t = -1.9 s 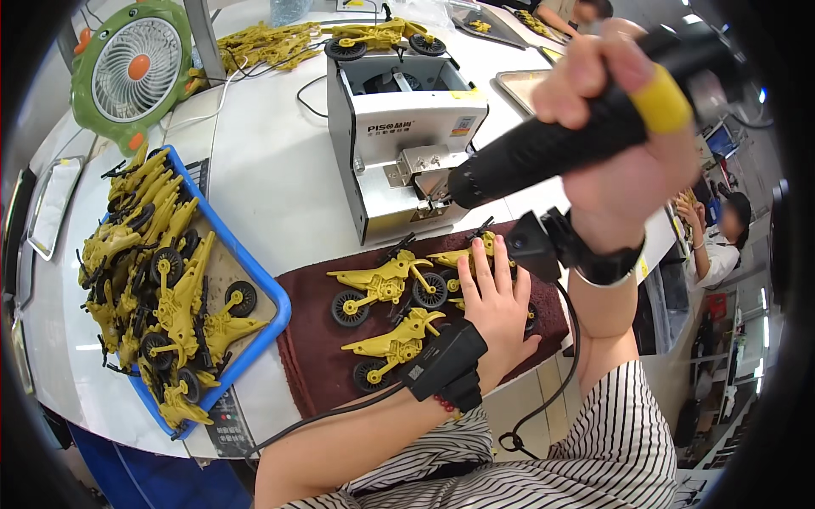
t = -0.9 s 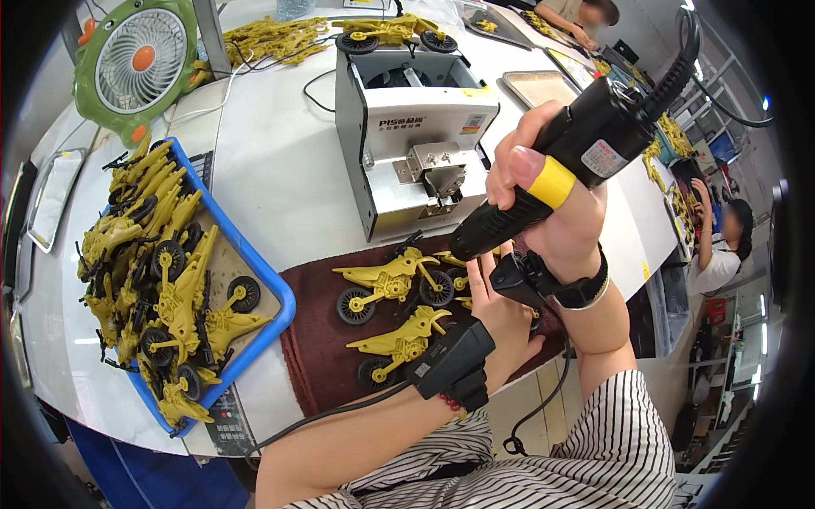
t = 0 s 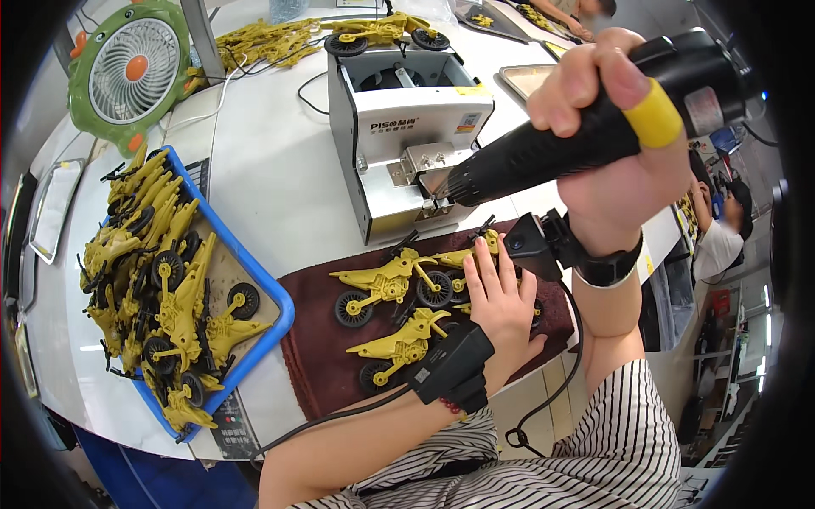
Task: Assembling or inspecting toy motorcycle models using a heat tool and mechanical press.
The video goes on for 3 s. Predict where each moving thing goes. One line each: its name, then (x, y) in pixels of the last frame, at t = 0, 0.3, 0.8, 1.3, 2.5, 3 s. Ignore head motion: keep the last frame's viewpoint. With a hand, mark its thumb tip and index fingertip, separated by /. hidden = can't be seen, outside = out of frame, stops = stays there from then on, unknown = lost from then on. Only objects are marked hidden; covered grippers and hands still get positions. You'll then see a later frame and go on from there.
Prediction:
black electric screwdriver: (599, 125) (591, 132) (656, 300) (627, 311) (611, 110) (668, 260)
left hand: (540, 329)/(525, 271) (541, 332)/(529, 275) (492, 329)/(490, 300) (490, 331)/(490, 302) (498, 330)/(493, 305) (486, 328)/(483, 303)
right hand: (648, 100)/(623, 81) (557, 73)/(548, 73) (697, 320)/(696, 281) (605, 339)/(627, 301) (574, 78)/(578, 85) (703, 280)/(694, 241)

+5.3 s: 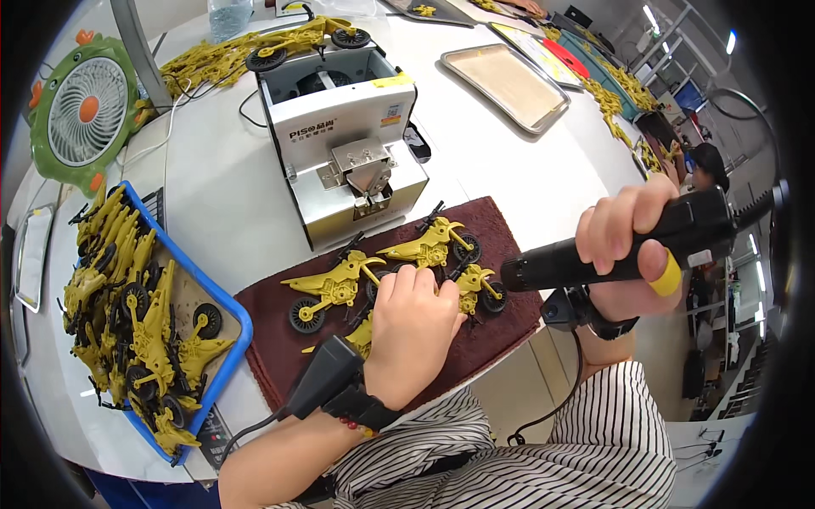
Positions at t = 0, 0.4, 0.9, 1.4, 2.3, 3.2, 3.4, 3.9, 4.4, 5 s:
black electric screwdriver: (620, 247) (584, 243) (654, 172) (510, 95) (601, 78) (491, 97) (565, 219) (589, 258) (557, 74) (453, 68)
left hand: (458, 319)/(451, 294) (454, 319)/(448, 293) (465, 319)/(457, 297) (508, 356)/(507, 310) (500, 333)/(505, 290) (494, 335)/(500, 293) (505, 342)/(509, 301) (502, 336)/(504, 292) (501, 336)/(507, 292) (496, 334)/(502, 291)
right hand: (654, 256)/(649, 221) (571, 249)/(583, 222) (765, 168)/(750, 146) (511, 34)/(500, 44) (707, 92)/(668, 41) (509, 29)/(486, 30) (637, 215)/(603, 163) (708, 322)/(691, 250) outside outside

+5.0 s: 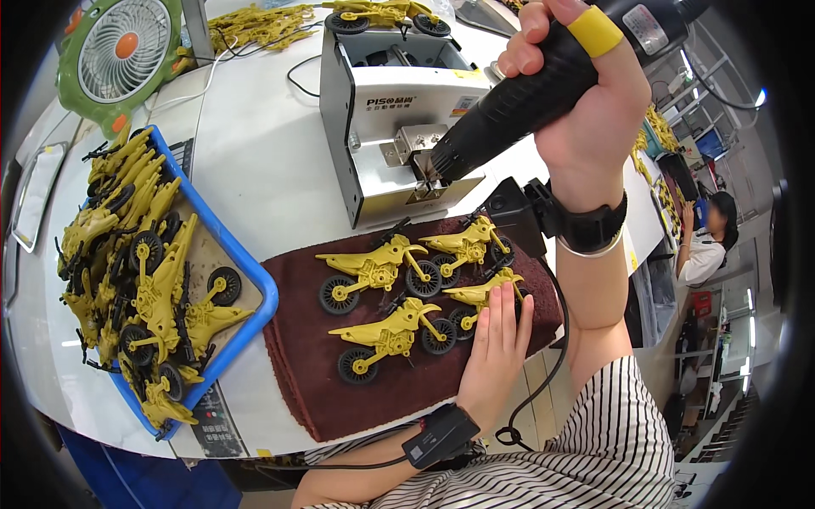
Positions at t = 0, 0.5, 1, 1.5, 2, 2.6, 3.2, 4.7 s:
black electric screwdriver: (558, 79) (597, 296) (587, 311) (575, 308) (548, 83) (592, 267) (578, 257) (536, 370)
left hand: (512, 339)/(525, 298) (511, 346)/(512, 305) (515, 339)/(521, 299) (521, 340)/(525, 302) (512, 339)/(525, 298) (510, 348)/(515, 307) (513, 350)/(517, 309) (388, 363)/(377, 325)
right hand: outside (632, 340)/(634, 272) (603, 362)/(617, 300) (608, 369)/(629, 300) outside (634, 303)/(633, 241) (570, 280)/(582, 232) (527, 450)/(573, 365)

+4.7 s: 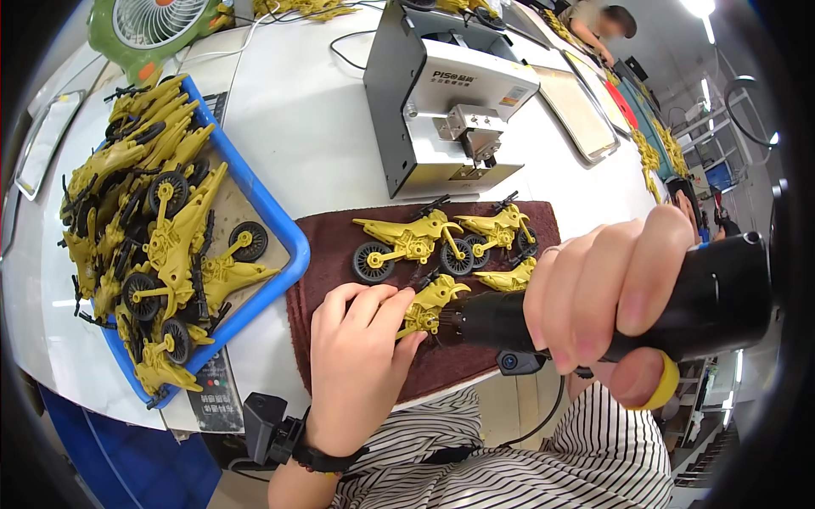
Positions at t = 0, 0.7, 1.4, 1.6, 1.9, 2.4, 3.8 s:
black electric screwdriver: (609, 310) (547, 327) (604, 90) (612, 107) (613, 251) (582, 266) (626, 123)
right hand: (602, 391)/(639, 304) (540, 411)/(571, 333) (633, 15)/(621, 18) (644, 55)/(628, 62) (660, 302)/(652, 229) (547, 326)/(579, 247) (688, 81)/(661, 63)

